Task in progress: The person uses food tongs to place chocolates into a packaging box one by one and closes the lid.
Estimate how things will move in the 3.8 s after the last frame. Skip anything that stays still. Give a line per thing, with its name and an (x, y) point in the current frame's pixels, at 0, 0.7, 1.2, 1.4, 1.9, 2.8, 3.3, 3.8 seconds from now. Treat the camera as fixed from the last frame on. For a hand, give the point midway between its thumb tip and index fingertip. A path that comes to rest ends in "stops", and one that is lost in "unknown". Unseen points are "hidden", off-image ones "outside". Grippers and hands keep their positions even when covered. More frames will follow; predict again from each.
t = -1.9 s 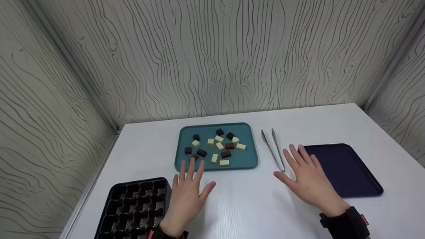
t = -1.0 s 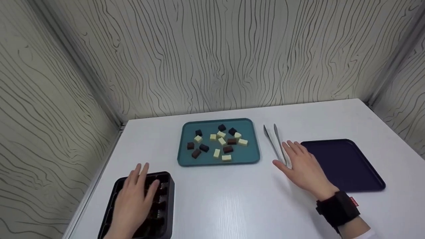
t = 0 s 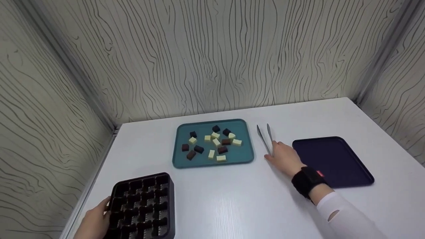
dark compartmented chocolate box: (141, 206) (183, 204) (218, 200) (222, 199) (229, 197) stops
metal food tongs: (268, 143) (274, 139) (264, 136) (261, 139) (252, 141) (252, 144) stops
left hand: (115, 210) (159, 203) (193, 194) (199, 184) (205, 183) (206, 190) stops
right hand: (274, 156) (283, 154) (273, 148) (270, 150) (261, 152) (261, 155) stops

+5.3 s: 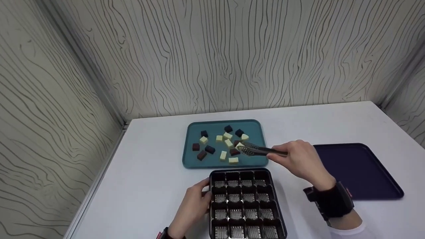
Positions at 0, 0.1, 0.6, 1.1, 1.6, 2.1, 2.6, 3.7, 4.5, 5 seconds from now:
metal food tongs: (260, 151) (257, 154) (240, 168) (230, 168) (223, 170) (220, 172) (220, 170) (249, 152) (244, 154) (242, 154)
white chocolate piece: (240, 145) (235, 150) (222, 174) (218, 175) (215, 180) hidden hidden (220, 183) stops
right hand: (273, 161) (271, 163) (259, 177) (248, 173) (237, 174) (228, 174) (232, 170) (265, 161) (258, 162) (255, 161)

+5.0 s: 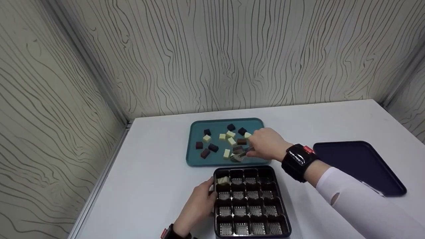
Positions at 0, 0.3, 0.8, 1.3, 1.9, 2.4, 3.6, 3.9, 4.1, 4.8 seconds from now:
metal food tongs: (246, 152) (245, 152) (251, 149) (250, 164) (246, 168) (240, 171) (237, 170) (244, 161) (252, 152) (245, 145)
white chocolate piece: (235, 157) (234, 156) (235, 154) (235, 169) (235, 175) (234, 178) (236, 180) stops
right hand: (259, 158) (259, 157) (267, 159) (268, 171) (262, 174) (255, 174) (250, 171) (261, 165) (269, 160) (260, 155)

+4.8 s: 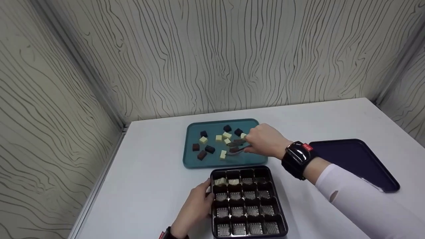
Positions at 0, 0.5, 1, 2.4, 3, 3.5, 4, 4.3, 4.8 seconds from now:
metal food tongs: (241, 146) (230, 149) (225, 147) (247, 146) (261, 161) (255, 167) (248, 170) (245, 173) (245, 173)
white chocolate piece: (223, 154) (220, 153) (219, 154) (229, 155) (246, 171) (245, 177) (243, 178) stops
right hand: (255, 156) (245, 157) (239, 150) (262, 154) (277, 168) (271, 171) (262, 171) (257, 171) (255, 168)

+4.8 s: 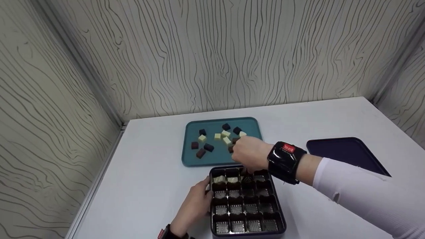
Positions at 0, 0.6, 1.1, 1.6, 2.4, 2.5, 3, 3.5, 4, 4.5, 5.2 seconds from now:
metal food tongs: (244, 171) (254, 161) (270, 143) (258, 127) (251, 130) (251, 130) (251, 130) (250, 130) (257, 128) (272, 141) (273, 161)
white chocolate piece: (242, 133) (242, 133) (242, 133) (242, 133) (242, 133) (242, 133) (242, 132) (242, 133) (247, 130) (256, 145) (260, 169)
right hand: (254, 166) (270, 165) (284, 153) (272, 139) (262, 138) (262, 139) (261, 137) (260, 134) (270, 135) (287, 152) (291, 167)

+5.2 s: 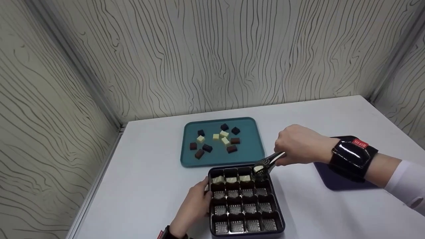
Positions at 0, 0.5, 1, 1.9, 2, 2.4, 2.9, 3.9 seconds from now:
metal food tongs: (271, 161) (267, 165) (261, 169) (259, 170) (260, 170) (262, 166) (263, 142) (242, 138)
white chocolate piece: (258, 169) (258, 172) (257, 174) stops
right hand: (289, 167) (283, 168) (274, 170) (274, 171) (274, 171) (276, 167) (276, 150) (256, 142)

